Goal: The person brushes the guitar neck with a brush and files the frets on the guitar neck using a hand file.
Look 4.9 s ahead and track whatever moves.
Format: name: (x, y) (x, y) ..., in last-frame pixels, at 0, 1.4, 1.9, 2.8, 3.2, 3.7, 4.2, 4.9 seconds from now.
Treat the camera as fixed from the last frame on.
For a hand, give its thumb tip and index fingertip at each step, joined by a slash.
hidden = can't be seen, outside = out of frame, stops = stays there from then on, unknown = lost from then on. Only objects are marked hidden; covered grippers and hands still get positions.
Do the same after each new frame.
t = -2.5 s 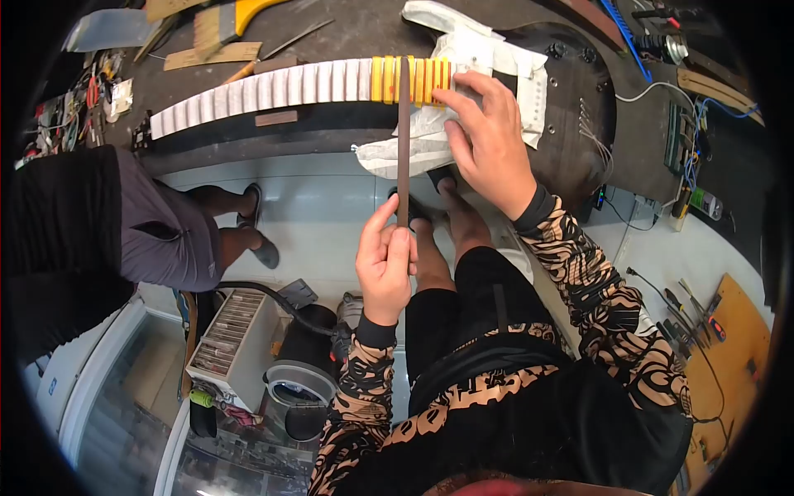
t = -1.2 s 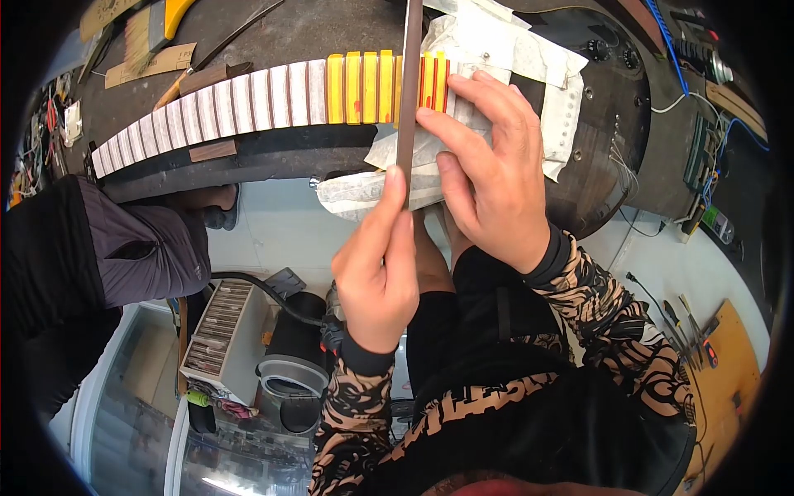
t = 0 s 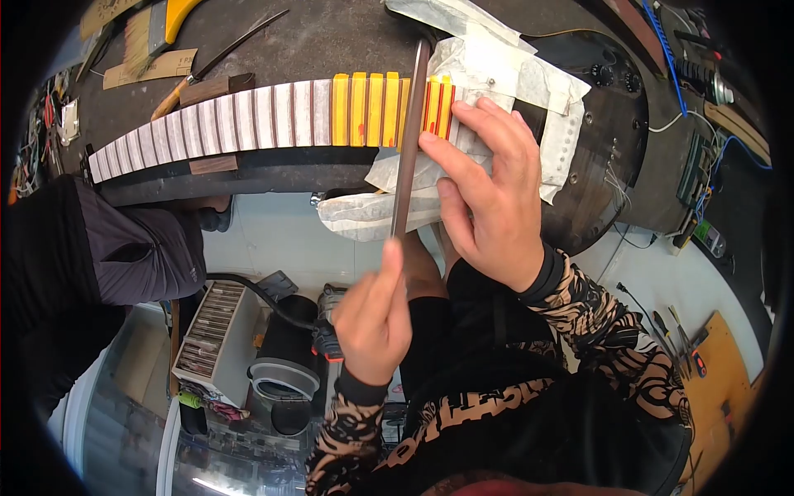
long flat metal hand file: (409, 146) (415, 126) (405, 210) (411, 176) (396, 230) (409, 206) (410, 198) (417, 161)
left hand: (395, 277)/(392, 237) (393, 266)/(392, 225) (386, 297)/(386, 272) (391, 287)/(391, 263) (381, 317)/(382, 300) (386, 305)/(387, 283) (391, 289)/(391, 265) (397, 277)/(395, 251)

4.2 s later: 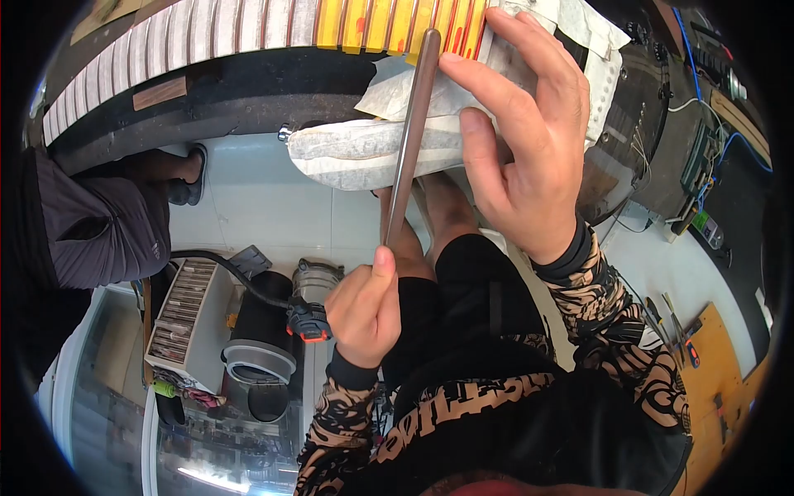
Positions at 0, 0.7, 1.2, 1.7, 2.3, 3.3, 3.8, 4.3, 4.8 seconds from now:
long flat metal hand file: (412, 140) (425, 92) (406, 171) (412, 155) (427, 92) (413, 142) (402, 174) (409, 155) (426, 71)
left hand: (382, 258)/(385, 224) (390, 242)/(393, 204) (378, 282)/(380, 258) (388, 279)/(383, 251) (397, 239)/(397, 202) (381, 264)/(383, 231) (374, 291)/(377, 266) (377, 280)/(380, 247) (391, 239)/(391, 198)

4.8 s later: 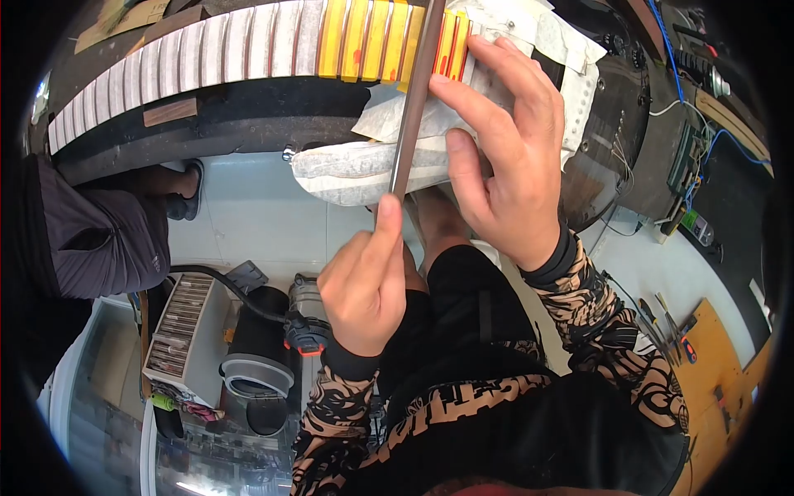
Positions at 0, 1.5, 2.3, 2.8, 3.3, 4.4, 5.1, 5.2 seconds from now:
long flat metal hand file: (417, 93) (394, 150) (408, 89) (422, 55) (401, 181) (398, 136) (414, 52) (394, 149)
left hand: (387, 250)/(387, 212) (367, 276)/(366, 230) (377, 251)/(377, 194) (393, 227)/(393, 161) (375, 297)/(383, 277) (381, 274)/(392, 239) (393, 221)/(403, 168) (380, 279)/(386, 248)

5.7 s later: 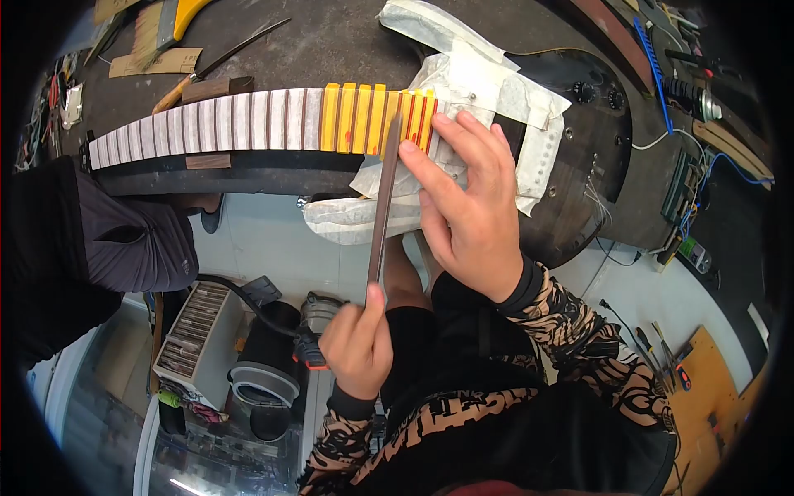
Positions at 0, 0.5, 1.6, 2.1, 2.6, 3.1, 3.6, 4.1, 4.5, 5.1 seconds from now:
long flat metal hand file: (385, 198) (397, 117) (392, 157) (399, 114) (389, 205) (392, 222) (404, 130) (401, 137) (400, 134) (389, 205)
left hand: (372, 304)/(374, 279) (376, 251)/(385, 214) (376, 277)/(380, 246) (379, 258)/(384, 223) (376, 300)/(380, 278) (382, 312)/(384, 281) (387, 251)/(391, 216) (379, 255)/(386, 223) (380, 269)/(383, 229) (373, 294)/(379, 268)

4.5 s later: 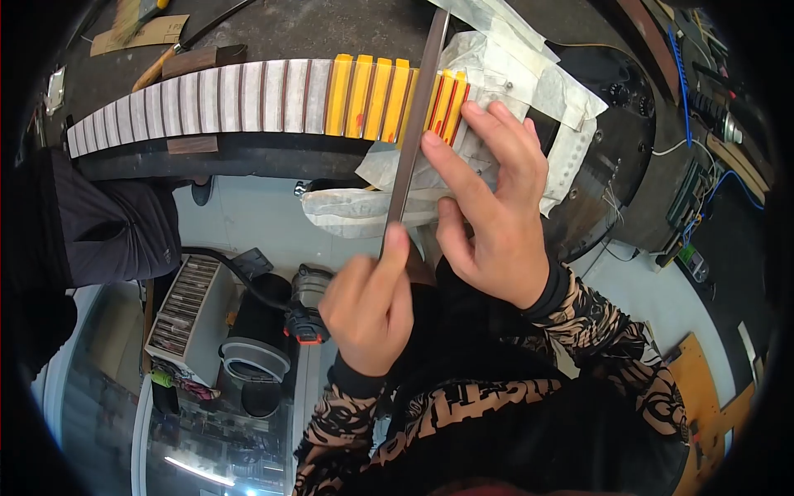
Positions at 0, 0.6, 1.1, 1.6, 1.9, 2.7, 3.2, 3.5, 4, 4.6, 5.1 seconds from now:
long flat metal hand file: (418, 118) (400, 196) (419, 126) (413, 148) (424, 122) (405, 185) (423, 123) (408, 169) (425, 121) (398, 208) (403, 186)
left hand: (387, 267)/(395, 227) (377, 291)/(387, 268) (382, 256)/(393, 230) (380, 260)/(388, 238) (388, 250)/(398, 226) (375, 289)/(385, 272) (389, 246)/(397, 219) (379, 287)/(386, 262) (388, 259)/(399, 227) (372, 296)/(380, 285) (380, 299)/(386, 272)

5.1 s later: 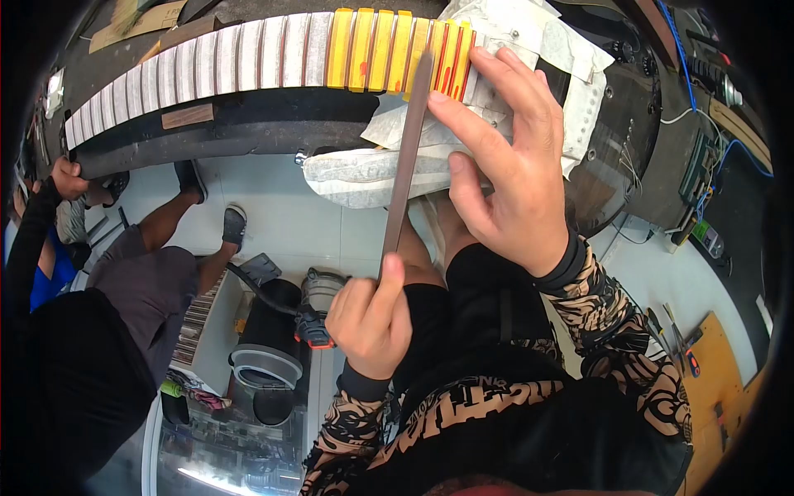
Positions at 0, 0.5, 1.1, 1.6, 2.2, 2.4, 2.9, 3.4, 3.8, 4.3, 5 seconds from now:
long flat metal hand file: (408, 155) (421, 51) (407, 148) (407, 156) (428, 37) (366, 112) (412, 148) (436, 70) (431, 65) (425, 73) (430, 49)
left hand: (389, 282)/(395, 247) (396, 224)/(408, 167) (388, 279)/(394, 243) (388, 277)/(392, 247) (408, 199)/(404, 147) (370, 245)/(333, 179) (387, 276)/(378, 230) (397, 234)/(399, 171) (401, 230)/(401, 164) (395, 237)/(401, 178) (401, 229)/(412, 162)
right hand: (475, 155)/(431, 98) (466, 159)/(424, 96) (469, 158)/(431, 94) (469, 158)/(433, 91) (471, 156)/(435, 90) (473, 154)/(439, 90) (480, 151)/(444, 93) (479, 151)/(445, 85) (474, 152)/(439, 90) stops

